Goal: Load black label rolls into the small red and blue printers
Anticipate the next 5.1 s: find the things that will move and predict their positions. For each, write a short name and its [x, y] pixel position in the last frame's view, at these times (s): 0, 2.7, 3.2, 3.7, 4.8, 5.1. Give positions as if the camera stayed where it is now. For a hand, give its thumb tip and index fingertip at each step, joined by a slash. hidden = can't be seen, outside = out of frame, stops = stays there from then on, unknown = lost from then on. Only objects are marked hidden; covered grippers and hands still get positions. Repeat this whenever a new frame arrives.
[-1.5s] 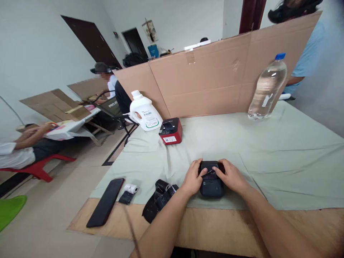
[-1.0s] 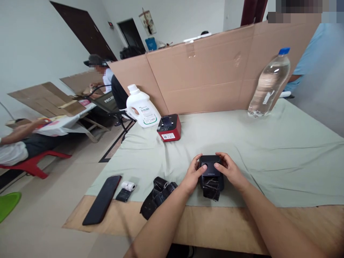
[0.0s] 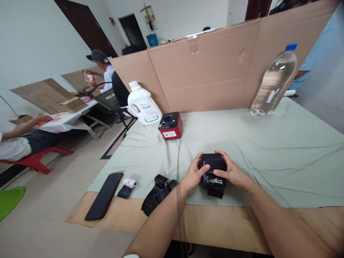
dark blue label printer: [213, 173] [263, 131] stops
red label printer: [170, 125] [162, 128] [204, 158] [208, 160] stops
black label roll: hidden hidden hidden hidden [214, 168] [213, 156]
left hand: [209, 164]/[204, 153] [209, 167]/[209, 167] [197, 159]/[198, 152] [200, 159]/[198, 150] unknown
right hand: [213, 170]/[214, 151] [165, 128]/[175, 120] [206, 172]/[213, 155] [221, 157]/[226, 143] [218, 150]/[214, 146] [214, 155]/[209, 149]

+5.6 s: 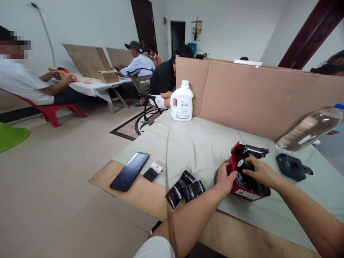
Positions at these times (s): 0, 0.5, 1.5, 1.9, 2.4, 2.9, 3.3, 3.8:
black label roll: [245, 167] [177, 162] [172, 162] stops
black label roll: [187, 178] [187, 178] [246, 185] [245, 171] [244, 168] [244, 169] [245, 173] [247, 175]
right hand: [243, 168]/[243, 163] [171, 163]/[174, 159] [253, 189]/[235, 179] [249, 171]/[243, 163] [249, 170]/[243, 162] [248, 171]/[242, 165] [249, 166]/[244, 164] [261, 157]/[254, 151]

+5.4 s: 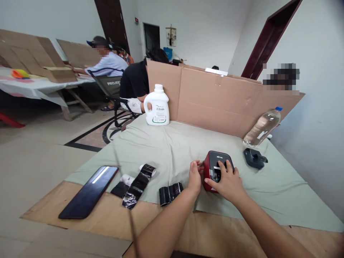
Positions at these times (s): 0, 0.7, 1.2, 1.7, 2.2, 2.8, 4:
dark blue label printer: [254, 159] [254, 159] [254, 159] [236, 162] [215, 165] [215, 176] [216, 181]
red label printer: [217, 171] [196, 140] [172, 130] stops
left hand: [194, 160]/[200, 162] [217, 194]/[214, 185] unknown
right hand: [208, 177]/[220, 162] [192, 134]/[198, 132] [161, 126]/[173, 122] unknown

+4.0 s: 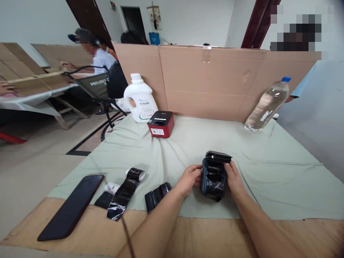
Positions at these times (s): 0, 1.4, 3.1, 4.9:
black label roll: [158, 196] [158, 196] hidden [214, 181]
black label roll: [214, 176] [210, 176] [141, 201] [131, 210]
right hand: [225, 163]/[221, 162] [214, 175]/[212, 172] [138, 201]/[143, 193] [211, 179]/[212, 174]

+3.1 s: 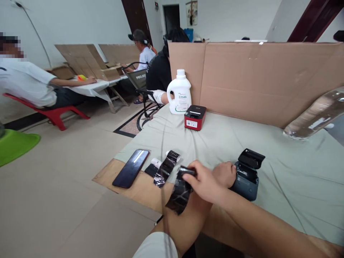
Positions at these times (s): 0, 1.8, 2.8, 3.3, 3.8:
black label roll: [187, 176] [170, 182] stops
right hand: [185, 174]/[187, 170] [249, 173]/[248, 170] [251, 171]/[261, 159] [256, 170]/[253, 166] [255, 175]/[253, 165]

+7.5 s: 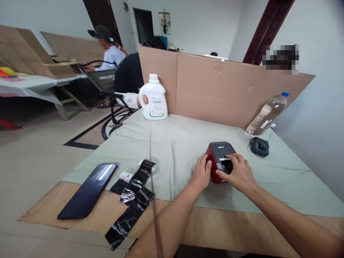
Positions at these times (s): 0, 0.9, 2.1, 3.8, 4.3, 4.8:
black label roll: [147, 167] [147, 167] [147, 167] [146, 165] [218, 170] [215, 168]
black label roll: hidden hidden [222, 162] [162, 178] stops
left hand: [209, 161]/[208, 155] [214, 167]/[205, 149] [214, 165]/[209, 155] unknown
right hand: [218, 170]/[225, 156] [235, 169]/[239, 156] [219, 162]/[217, 162] [151, 169]/[140, 161] [222, 173]/[208, 161] unknown

